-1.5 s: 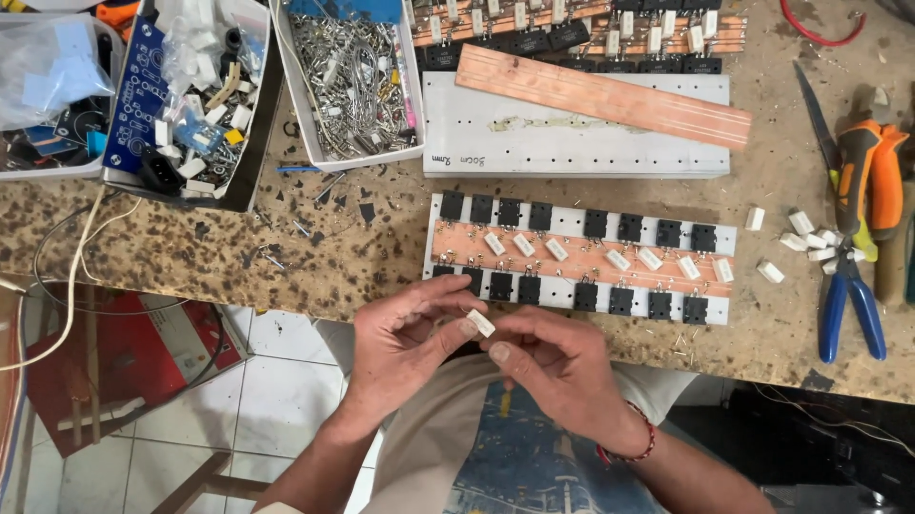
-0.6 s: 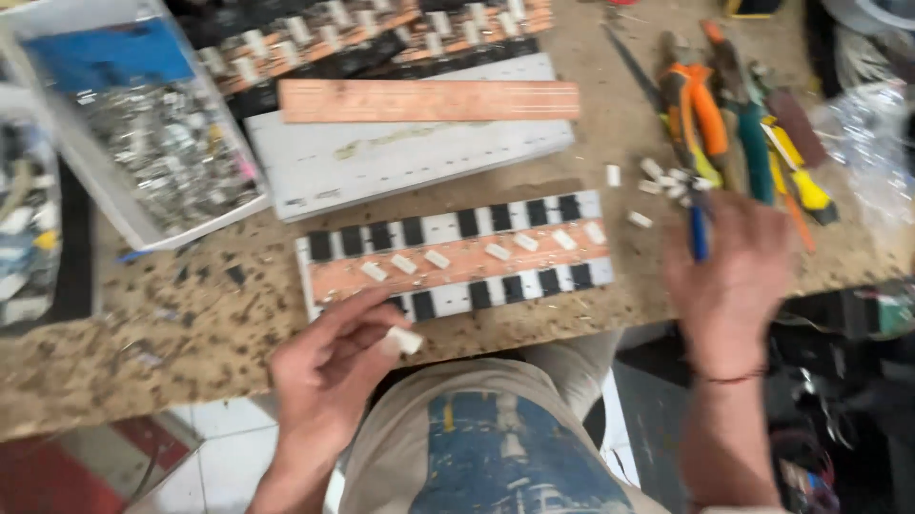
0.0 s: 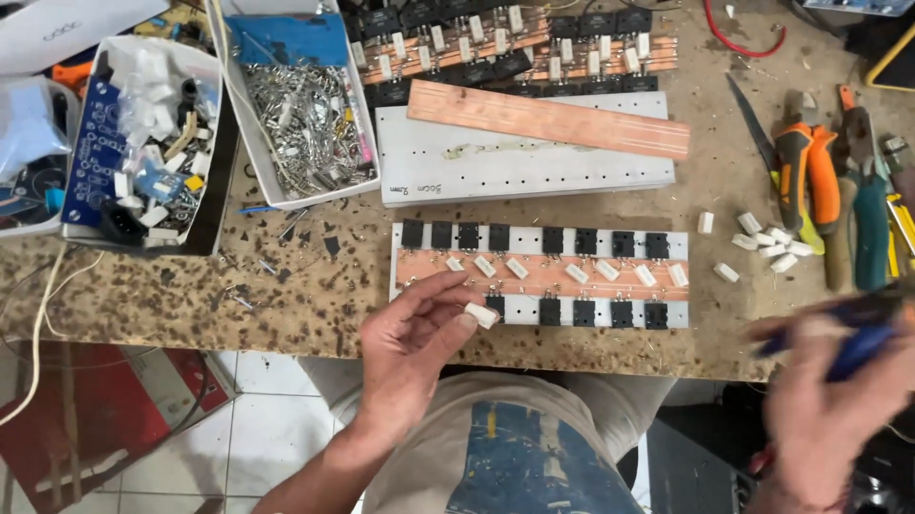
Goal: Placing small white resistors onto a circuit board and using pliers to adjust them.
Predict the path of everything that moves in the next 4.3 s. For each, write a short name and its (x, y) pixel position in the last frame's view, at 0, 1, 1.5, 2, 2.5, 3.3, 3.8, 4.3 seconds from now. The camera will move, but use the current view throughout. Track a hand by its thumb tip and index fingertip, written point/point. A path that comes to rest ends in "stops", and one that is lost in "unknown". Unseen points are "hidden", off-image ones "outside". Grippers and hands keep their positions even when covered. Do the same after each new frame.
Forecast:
small white ceramic resistor: (482, 316) (482, 338) (485, 337) (483, 339) (469, 367) (471, 378) (472, 337) (472, 331)
blue-handled cutting pliers: (836, 338) (538, 346) (537, 347) (537, 349) (528, 375) (539, 377) (538, 376) (534, 370)
left hand: (473, 327)/(461, 276) (466, 342)/(483, 313) (471, 339)/(487, 313) (469, 345)/(483, 311) (466, 370)/(474, 332) (469, 376)/(480, 341) (462, 345)/(462, 305) (465, 339)/(459, 299)
right hand: (818, 316)/(835, 313) (520, 347)/(561, 355) (512, 356)/(562, 359) (507, 371)/(565, 358) (512, 405)/(562, 382) (542, 410)/(572, 379) (513, 396)/(541, 381) (510, 385)/(537, 382)

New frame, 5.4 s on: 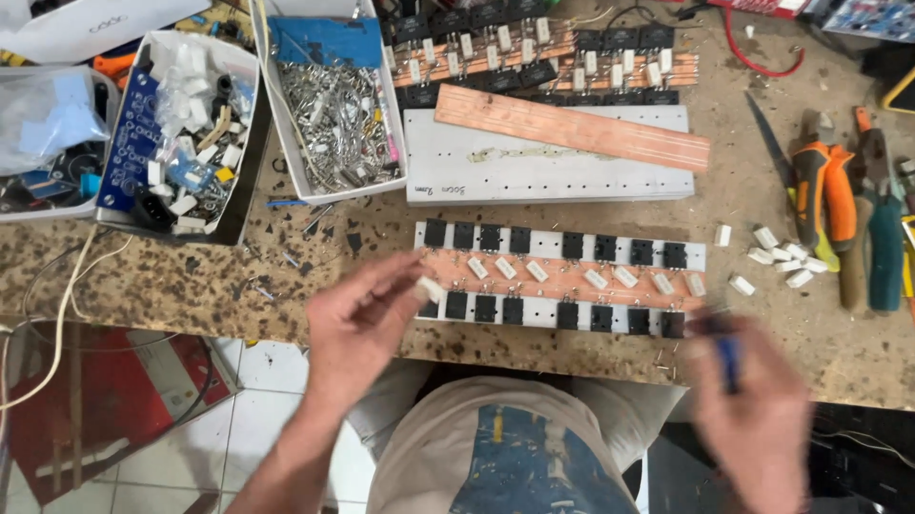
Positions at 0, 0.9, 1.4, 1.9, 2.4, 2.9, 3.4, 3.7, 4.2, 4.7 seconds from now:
small white ceramic resistor: (430, 288) (442, 265) (446, 258) hidden hidden hidden hidden (444, 258) (444, 258) (433, 252)
blue-handled cutting pliers: (723, 350) (765, 291) (765, 292) (762, 294) (763, 294) (762, 295) (761, 294) (765, 288) (734, 281) (734, 281)
left hand: (424, 294)/(415, 255) (432, 261)/(431, 235) (432, 259)/(443, 237) (434, 272)/(456, 266) (426, 268)/(429, 285) (426, 276)/(421, 295) (425, 274)/(450, 276) (399, 254)/(424, 239) (321, 244)/(329, 230) (318, 246)/(330, 229)
right hand: (695, 347)/(696, 330) (732, 281)/(779, 303) (734, 281)/(777, 301) (733, 284)/(776, 303) (732, 282)/(777, 303) (732, 283)/(776, 305) (732, 282)/(773, 303) (747, 284)/(786, 301) (446, 265)/(450, 252) (426, 256)/(431, 243)

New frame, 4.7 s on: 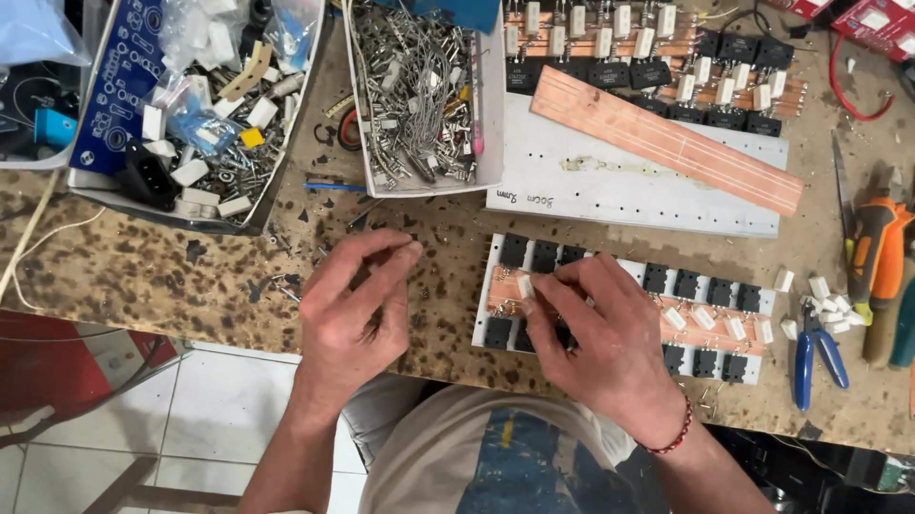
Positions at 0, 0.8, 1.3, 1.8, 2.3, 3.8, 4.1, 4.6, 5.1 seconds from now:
blue-handled cutting pliers: (815, 350) (815, 350) (815, 350) (811, 352) outside (576, 290) (571, 289) (571, 287) (576, 279)
left hand: (390, 267)/(413, 251) (391, 262)/(415, 251) (492, 320)/(516, 291) (547, 303)/(556, 270) (530, 298)/(532, 267) (473, 293)/(516, 252) (486, 294)/(513, 255) stops
right hand: (524, 296)/(535, 284) (520, 293)/(536, 282) (812, 324)/(837, 318) (795, 379)/(844, 353) outside (603, 294)/(618, 297) (611, 292)/(624, 311) (621, 288)/(624, 315) (625, 298)/(618, 281)

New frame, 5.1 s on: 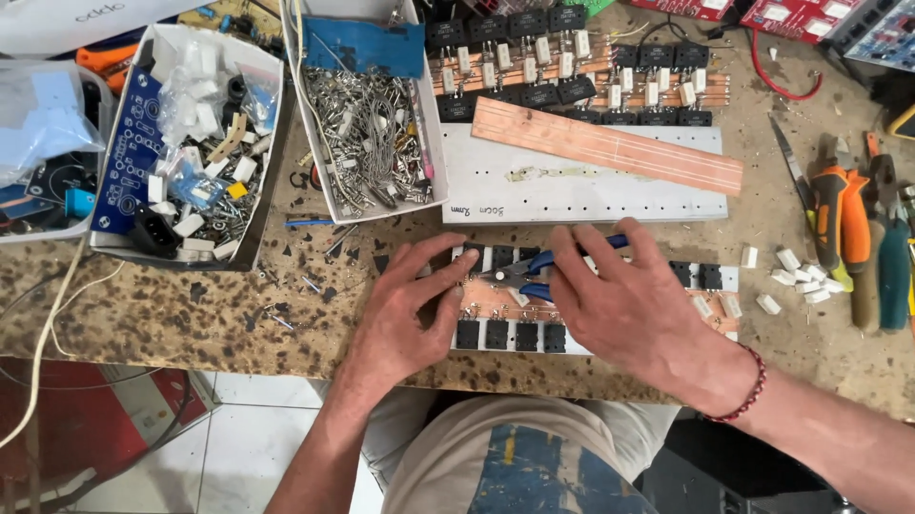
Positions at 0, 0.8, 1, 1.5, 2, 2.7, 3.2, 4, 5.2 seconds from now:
small white ceramic resistor: hidden (476, 312) (500, 318) (512, 319) (495, 295) (490, 288) stops
blue-handled cutting pliers: (539, 274) (811, 283) (831, 281) (825, 294) stops
left hand: (454, 294)/(471, 255) (486, 327)/(478, 284) (511, 331)/(491, 289) (516, 314)/(492, 302) (378, 303)/(348, 269) (427, 314)/(420, 293) (471, 322)/(471, 306) (505, 329)/(496, 290) (507, 333)/(495, 294)
right hand: (577, 282)/(566, 267) (796, 293)/(828, 302) (847, 301)/(852, 290) (514, 333)/(517, 318) (503, 305)/(502, 298) (485, 293)/(497, 287) (498, 287)/(503, 283) (498, 272)/(478, 266) (514, 269)/(489, 275)

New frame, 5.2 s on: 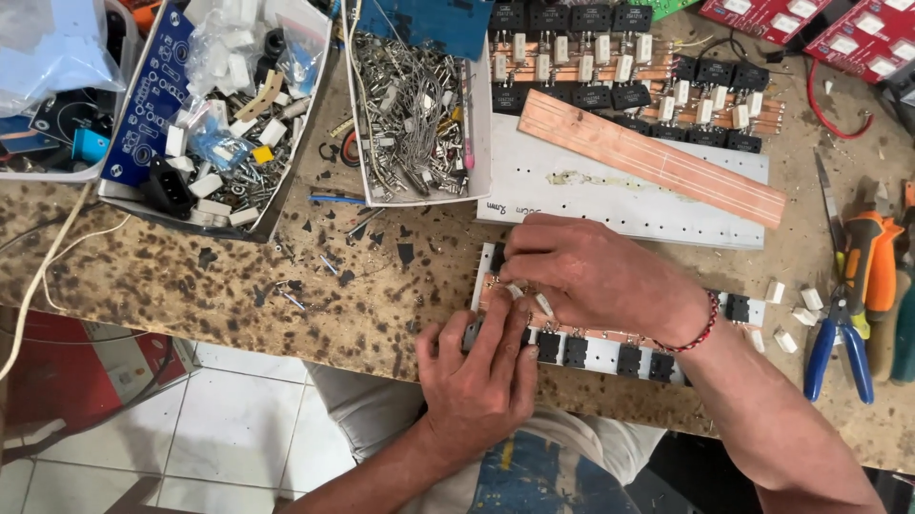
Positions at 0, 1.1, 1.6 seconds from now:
right hand: (540, 278)/(516, 282) (551, 276)/(516, 280) (556, 279)/(543, 281)

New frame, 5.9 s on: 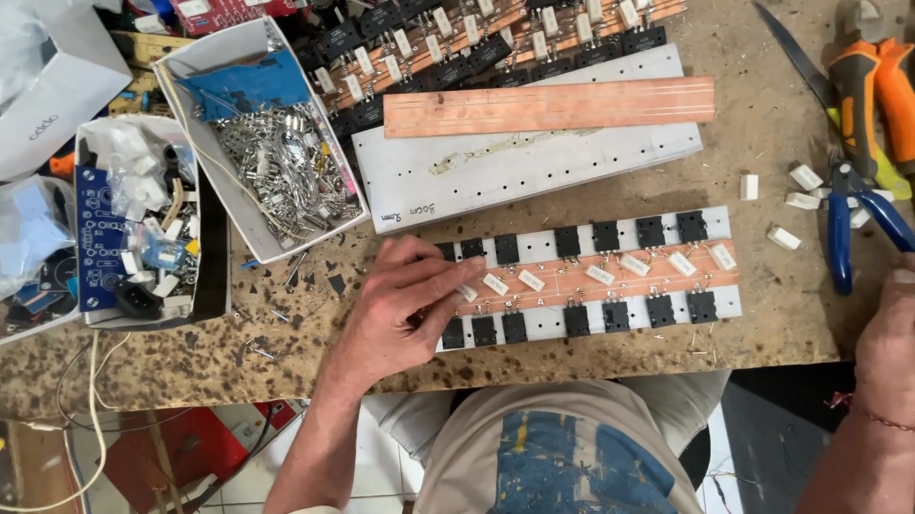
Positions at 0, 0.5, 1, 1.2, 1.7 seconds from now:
small white ceramic resistor: (466, 291) (438, 295) stops
left hand: (458, 289)/(476, 263) (390, 321)/(379, 290) (365, 356)/(334, 321) (360, 348)/(343, 323) (356, 347)/(350, 327)

